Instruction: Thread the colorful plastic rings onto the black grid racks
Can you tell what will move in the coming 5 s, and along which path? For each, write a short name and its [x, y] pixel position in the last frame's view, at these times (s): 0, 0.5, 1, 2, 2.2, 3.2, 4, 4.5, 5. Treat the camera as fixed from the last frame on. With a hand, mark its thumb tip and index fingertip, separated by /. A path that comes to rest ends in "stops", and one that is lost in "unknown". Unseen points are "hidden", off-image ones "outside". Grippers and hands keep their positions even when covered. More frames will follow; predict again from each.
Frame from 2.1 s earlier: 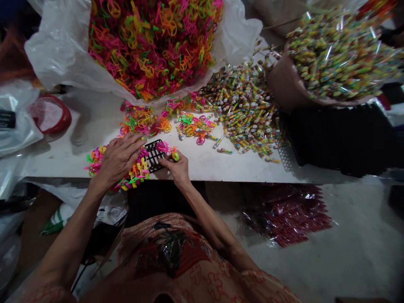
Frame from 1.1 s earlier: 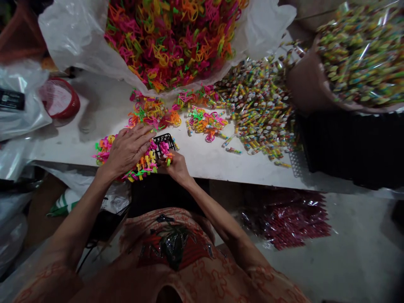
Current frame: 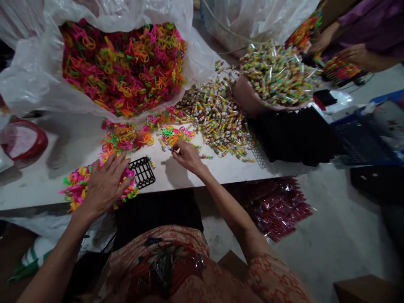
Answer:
yellow, green and orange plastic ring: hidden hidden hidden [149, 155] [144, 154] [139, 155] [140, 164] stops
left hand: [130, 176]/[132, 157] [181, 165]/[186, 160] [183, 155]/[183, 150] [127, 172]/[132, 165] [127, 173]/[133, 165] [139, 155]/[131, 147] [143, 163]/[135, 155] [141, 164]/[135, 156] [134, 164]/[134, 148]
right hand: [175, 150]/[172, 149] [187, 166]/[188, 167] [204, 141]/[200, 141] [146, 166]/[151, 162] [140, 164]/[145, 160] [142, 166]/[142, 160] [146, 169]/[146, 168] [146, 172]/[145, 170] [146, 174]/[147, 170]

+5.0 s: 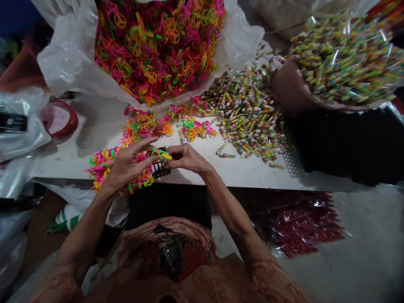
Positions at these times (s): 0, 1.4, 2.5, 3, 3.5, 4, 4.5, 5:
left hand: [154, 154]/[156, 138] [148, 156]/[155, 145] [147, 160]/[154, 149] [146, 159]/[155, 150] [116, 145]/[122, 133] [168, 155]/[172, 142] [173, 145]/[177, 145] [193, 144]/[184, 137]
right hand: [164, 166]/[166, 162] [215, 132]/[212, 131] [170, 163]/[170, 156] [148, 176]/[149, 173] [177, 149]/[178, 149] [175, 152]/[172, 150] [202, 151]/[203, 151] [198, 147]/[200, 148]

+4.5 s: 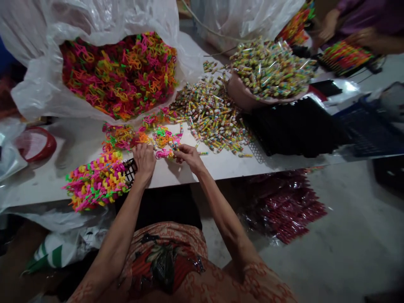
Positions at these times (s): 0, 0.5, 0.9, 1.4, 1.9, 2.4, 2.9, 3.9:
orange and yellow plastic ring: hidden [165, 150] [161, 154] [165, 158] [163, 161] [163, 163] [154, 160] [135, 176]
left hand: [151, 152]/[156, 151] [164, 146]/[158, 142] [161, 152]/[155, 148] [166, 154]/[161, 155] [163, 155]/[156, 157] [166, 158]/[161, 160] [154, 155]/[150, 157] [113, 167]/[120, 154]
right hand: [174, 151]/[177, 152] [167, 147]/[172, 149] [175, 148]/[177, 149] [175, 154]/[178, 154] [170, 153]/[176, 156] [171, 149]/[173, 152] [182, 147]/[180, 144] [132, 182]/[132, 182]

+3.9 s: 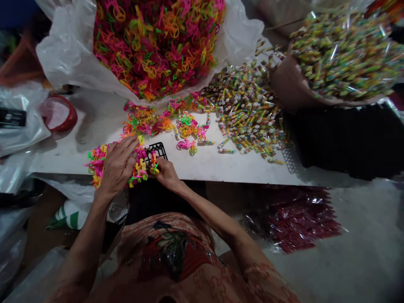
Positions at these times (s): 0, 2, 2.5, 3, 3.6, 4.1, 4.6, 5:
black grid rack with colorful rings: [128, 162] [131, 162] [136, 163] stops
pink plastic ring: [182, 145] [182, 145] [182, 145] [187, 145] [192, 161] [193, 163] [189, 161] [186, 156]
left hand: [137, 153]/[143, 140] [144, 147]/[149, 134] [164, 145]/[166, 130] [186, 147]/[187, 146] [195, 154]/[186, 154] [197, 158]/[189, 158] [193, 155]/[184, 157] [190, 152]/[187, 154]
right hand: [150, 169]/[150, 170] [148, 145]/[145, 146] [193, 156]/[193, 158] [198, 157]/[197, 149] [202, 160]/[198, 157] [206, 159]/[200, 160] [199, 159]/[194, 161] [189, 164]/[188, 161]

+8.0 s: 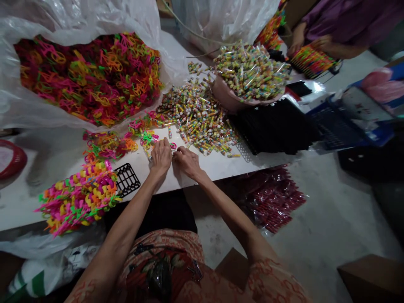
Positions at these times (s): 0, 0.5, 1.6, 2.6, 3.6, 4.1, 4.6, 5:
pink and yellow plastic ring: [172, 147] [161, 164] [158, 171] [155, 177] [139, 180] [127, 186] [121, 193] hidden
left hand: [168, 149]/[170, 143] [162, 157]/[159, 157] [159, 164]/[154, 165] unknown
right hand: [176, 157]/[173, 156] [170, 159]/[168, 159] [165, 166]/[165, 168] [161, 172]/[161, 172] [133, 189]/[139, 187] [123, 190]/[123, 190] [122, 192]/[120, 191] [136, 176]/[132, 172]

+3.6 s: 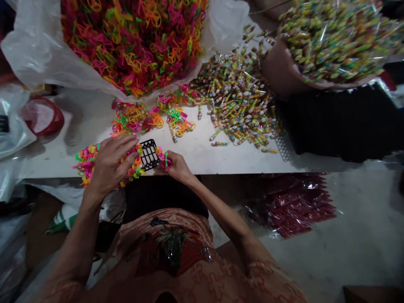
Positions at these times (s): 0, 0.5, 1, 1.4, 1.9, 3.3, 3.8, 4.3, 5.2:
pink and yellow plastic ring: [163, 158] [150, 161] [144, 167] hidden hidden hidden hidden hidden hidden
orange, yellow and pink plastic ring: hidden hidden hidden hidden [174, 125] [163, 146] [160, 150] [161, 147] [161, 140]
left hand: [136, 152]/[141, 141] [136, 152]/[144, 144] [136, 152]/[142, 141] [137, 148]/[141, 133] [173, 129]/[177, 115] [168, 139]/[163, 136] [164, 141]/[160, 139] [166, 144]/[161, 140] [140, 137]/[144, 127]
right hand: [157, 166]/[163, 165] [147, 165]/[147, 165] [146, 167]/[144, 165] [161, 154]/[157, 149] [182, 125]/[180, 125] [171, 141]/[173, 140] [168, 146]/[170, 143] [164, 147]/[167, 147] [156, 150]/[160, 146]

